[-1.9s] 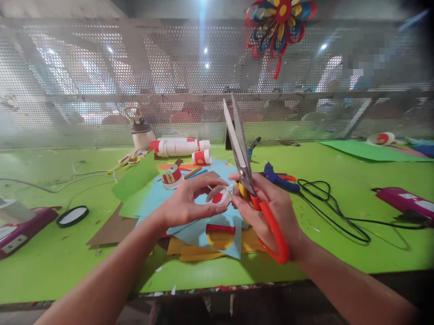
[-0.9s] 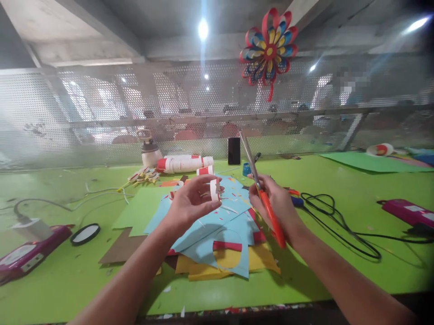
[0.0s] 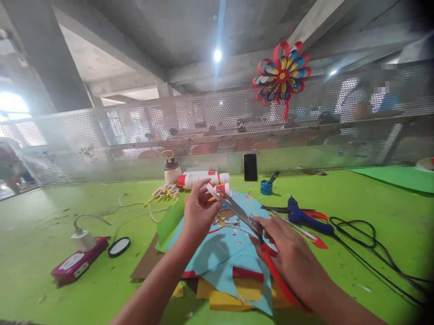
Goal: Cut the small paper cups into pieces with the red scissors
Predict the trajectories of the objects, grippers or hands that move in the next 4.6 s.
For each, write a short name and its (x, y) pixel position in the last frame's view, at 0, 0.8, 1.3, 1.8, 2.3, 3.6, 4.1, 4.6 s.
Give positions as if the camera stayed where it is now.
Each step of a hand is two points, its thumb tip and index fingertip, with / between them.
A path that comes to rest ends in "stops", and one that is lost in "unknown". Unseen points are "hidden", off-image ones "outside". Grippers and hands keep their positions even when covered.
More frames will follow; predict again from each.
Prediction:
left hand: (225, 202)/(212, 182) (217, 206)/(209, 185) (216, 206)/(211, 185) (221, 208)/(214, 187) stops
right hand: (261, 239)/(252, 222) (262, 244)/(252, 227) (265, 246)/(252, 228) (270, 243)/(253, 223) (270, 243)/(254, 224) (269, 246)/(254, 228) (269, 247)/(253, 228) (262, 245)/(254, 252)

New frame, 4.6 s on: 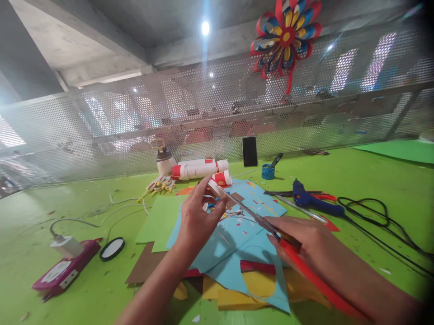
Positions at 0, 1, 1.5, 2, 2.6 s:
red-handled scissors: (278, 237) (290, 213) (287, 224) (285, 233) (282, 244)
cut paper cup base: (216, 190) (225, 196) (233, 201) (204, 191) (205, 196)
left hand: (223, 199)/(214, 177) (234, 208)/(228, 181) (241, 217)/(239, 191) (205, 199)/(212, 174) (197, 201)/(215, 180)
right hand: (274, 238)/(265, 246) (272, 217)/(263, 203) (269, 228)/(260, 218) unknown

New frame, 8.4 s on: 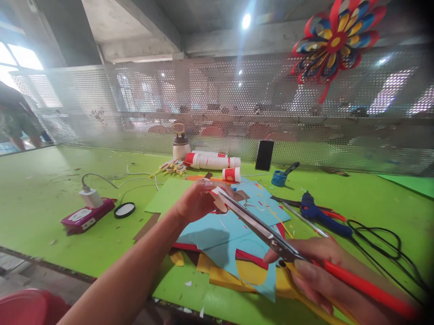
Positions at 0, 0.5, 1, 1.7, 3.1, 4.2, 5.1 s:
red-handled scissors: (288, 252) (288, 251) (288, 250) (294, 253) (300, 223) (279, 228) (277, 229)
cut paper cup base: (219, 199) (219, 198) (220, 198) (221, 198) (227, 188) (224, 174) (223, 176)
left hand: (214, 183)/(228, 202) (215, 183)/(229, 200) (216, 182)/(228, 200) (219, 183)/(228, 200) (220, 187)/(234, 186) (233, 183)/(225, 157) (230, 185)/(225, 160)

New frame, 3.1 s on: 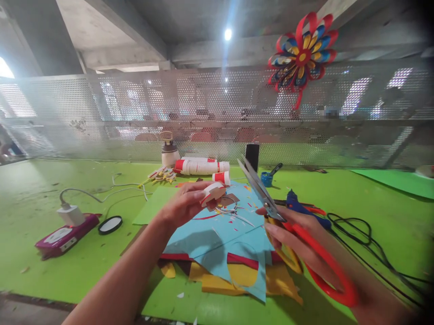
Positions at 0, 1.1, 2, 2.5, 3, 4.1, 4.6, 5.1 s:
red-handled scissors: (281, 221) (266, 228) (264, 229) (265, 229) (266, 228) (268, 229) hidden hidden
cut paper cup base: (214, 193) (211, 180) (211, 182) stops
left hand: (207, 194)/(221, 191) (220, 188)/(211, 164) (218, 190)/(211, 166) (217, 191)/(213, 168) (218, 192)/(215, 168) stops
right hand: (270, 222)/(256, 214) (270, 234)/(256, 216) (274, 237)/(256, 218) (277, 238)/(257, 221) (278, 236)/(258, 219) (281, 238)/(258, 218) unknown

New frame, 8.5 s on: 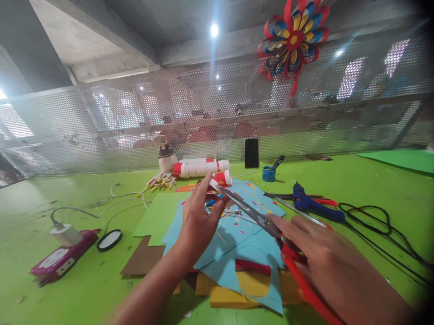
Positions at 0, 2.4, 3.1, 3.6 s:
red-handled scissors: (277, 233) (278, 234) (287, 239) (283, 241)
cut paper cup base: (215, 188) (217, 189) (207, 183) (207, 189)
left hand: (223, 197)/(215, 172) (225, 197)/(218, 175) (207, 188)/(213, 170) (203, 192)/(217, 174)
right hand: (295, 243)/(268, 221) (294, 246)/(266, 229) (280, 253)/(264, 251) (288, 260)/(265, 248)

